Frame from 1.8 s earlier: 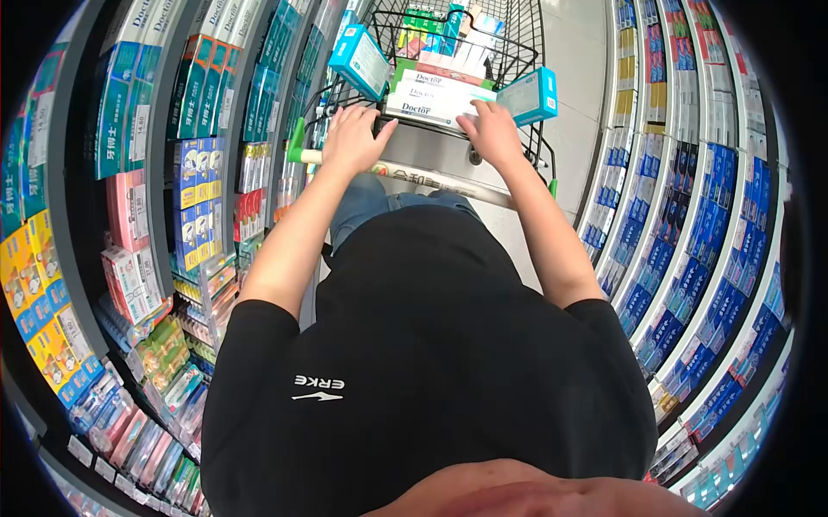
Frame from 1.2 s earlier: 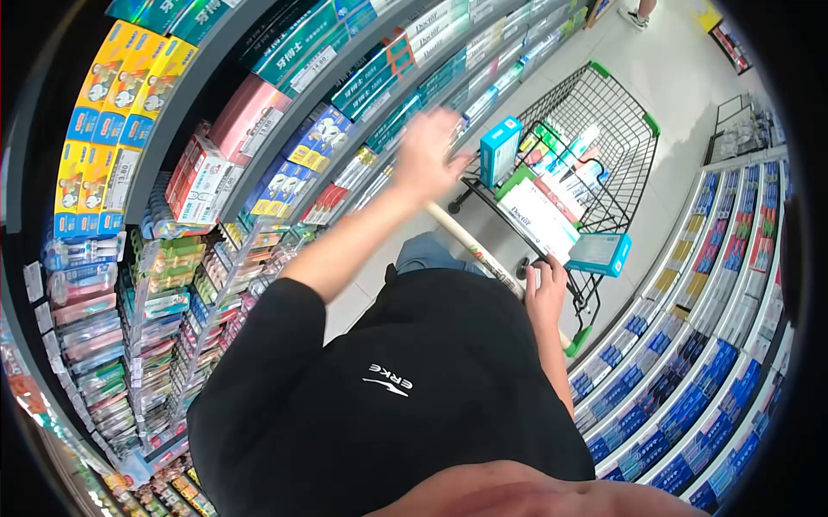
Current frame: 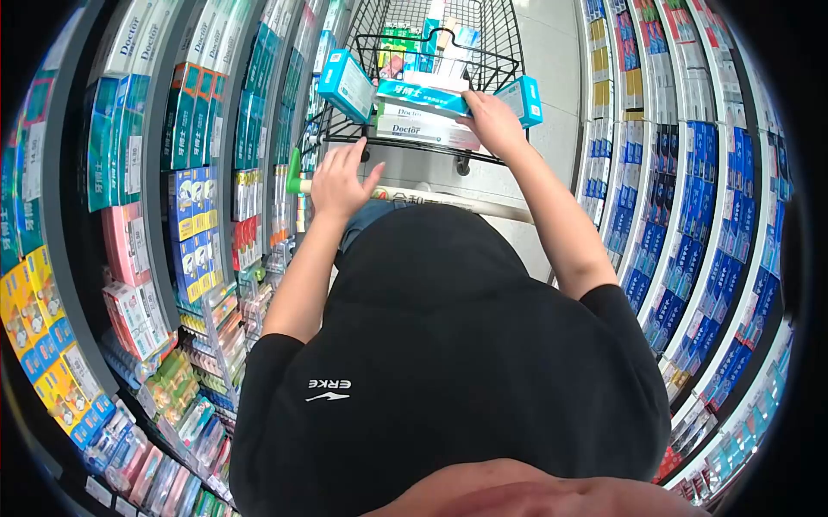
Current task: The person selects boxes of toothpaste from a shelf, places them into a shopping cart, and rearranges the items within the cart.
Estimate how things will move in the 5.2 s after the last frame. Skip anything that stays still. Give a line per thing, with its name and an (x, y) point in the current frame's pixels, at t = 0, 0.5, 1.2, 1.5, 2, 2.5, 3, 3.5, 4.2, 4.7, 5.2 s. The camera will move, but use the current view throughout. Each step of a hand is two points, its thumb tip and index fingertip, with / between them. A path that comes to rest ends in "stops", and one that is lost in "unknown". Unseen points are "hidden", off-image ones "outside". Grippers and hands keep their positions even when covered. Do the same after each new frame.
wire shopping cart with green trim: (430, 84) (438, 75) (431, 12) outside outside outside outside outside outside outside outside
teal and blue toothpaste box: (422, 97) (452, 21) stops
white and green Doctor toothpaste box: hidden hidden (142, 21) (143, 14) outside (443, 2) outside outside outside stops
left hand: (380, 163)/(356, 134) (374, 145)/(357, 163) (322, 55)/(303, 44) (135, 30)/(101, 38) (282, 1)/outside (427, 24)/(434, 7) (430, 31)/(429, 18) (411, 21)/(422, 8) (411, 21)/(410, 7) unknown
right hand: (462, 119)/(464, 101) (453, 157)/(462, 146) (460, 101)/(473, 110) (466, 79)/(480, 92) (467, 65)/(480, 78) (456, 62)/(469, 75) (450, 58)/(463, 73) (453, 58)/(467, 71) (462, 54)/(473, 67) (462, 37)/(477, 50) (455, 29)/outside

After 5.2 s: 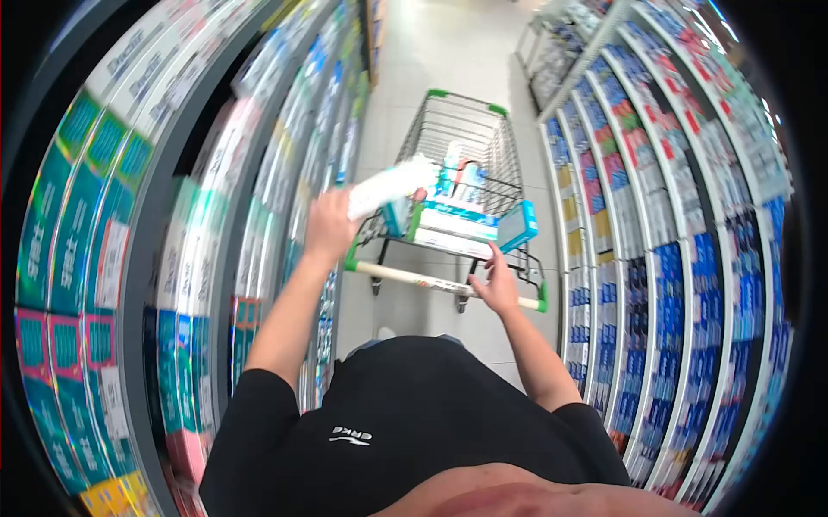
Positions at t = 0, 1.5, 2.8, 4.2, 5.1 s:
wire shopping cart with green trim: (457, 191) (453, 215) (467, 155) (480, 117) (461, 86)
white and pink Doctor toothpaste box: (389, 187) (457, 211) (443, 113) stops
white and blue Doctor toothpaste box: (263, 62) hidden (273, 61) (487, 123) (443, 126)
left hand: (358, 214)/(352, 189) (434, 318)/(398, 309) (260, 63)/(237, 62) (450, 179)/(413, 177) (436, 135)/(412, 138)
right hand: (472, 278)/(491, 244) (479, 228)/(491, 208) (480, 247)/(488, 257) (492, 153)/(494, 145) (472, 133)/(480, 144)

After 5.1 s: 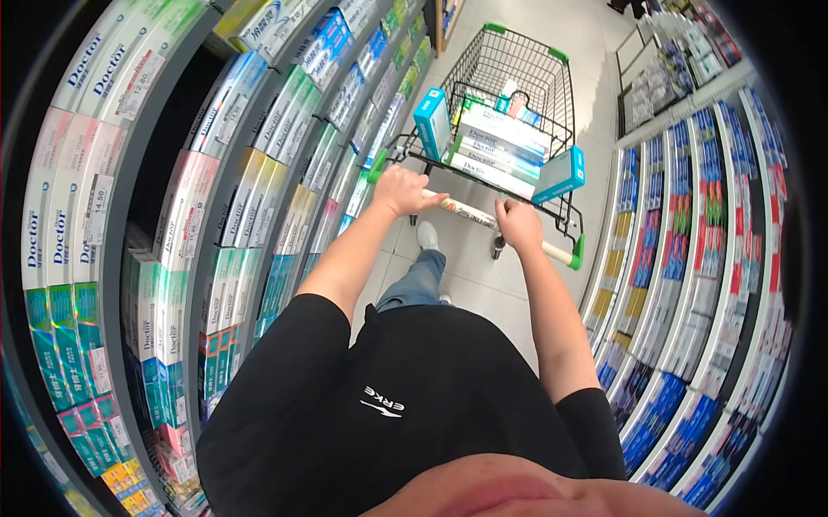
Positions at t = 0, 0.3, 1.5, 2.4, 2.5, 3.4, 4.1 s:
wire shopping cart with green trim: (505, 127) (502, 97) (498, 78) (503, 65) (502, 60) (494, 43) (498, 32)
yellow toothpaste box: (278, 19) (278, 19) (453, 42) (510, 20) outside stops
left hand: (444, 198)/(414, 192) (441, 151)/(424, 148) (415, 82)/(420, 58) (483, 83)/(496, 66) (478, 94)/(477, 75) (455, 88)/(442, 85) outside
right hand: (497, 202)/(506, 215) (498, 179)/(507, 193) (505, 148)/(512, 164) (506, 144)/(514, 161) (508, 139)/(516, 154) (511, 115)/(518, 128) (516, 98)/(523, 109)

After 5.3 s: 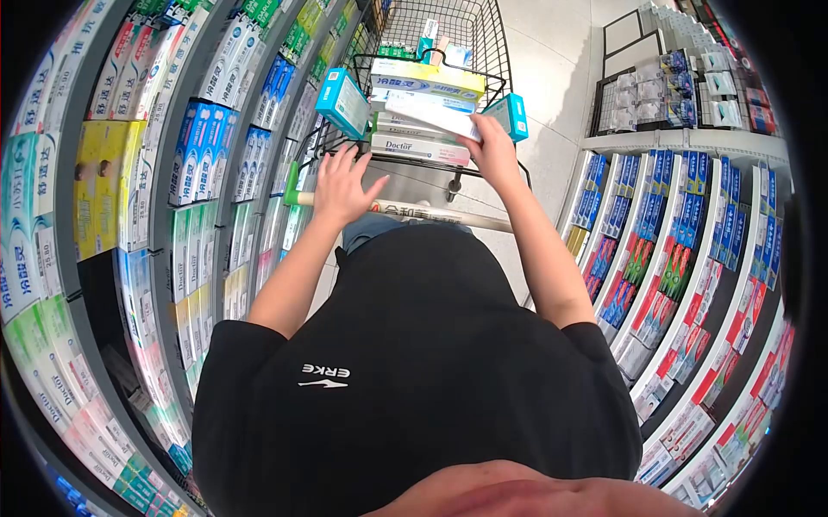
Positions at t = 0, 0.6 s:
wire shopping cart with green trim: (427, 88) (429, 62)
white and red toothpaste box: (433, 115) (433, 67)
left hand: (383, 180)/(366, 151) (381, 146)/(368, 125)
right hand: (459, 138)/(470, 117) (459, 154)/(469, 163)

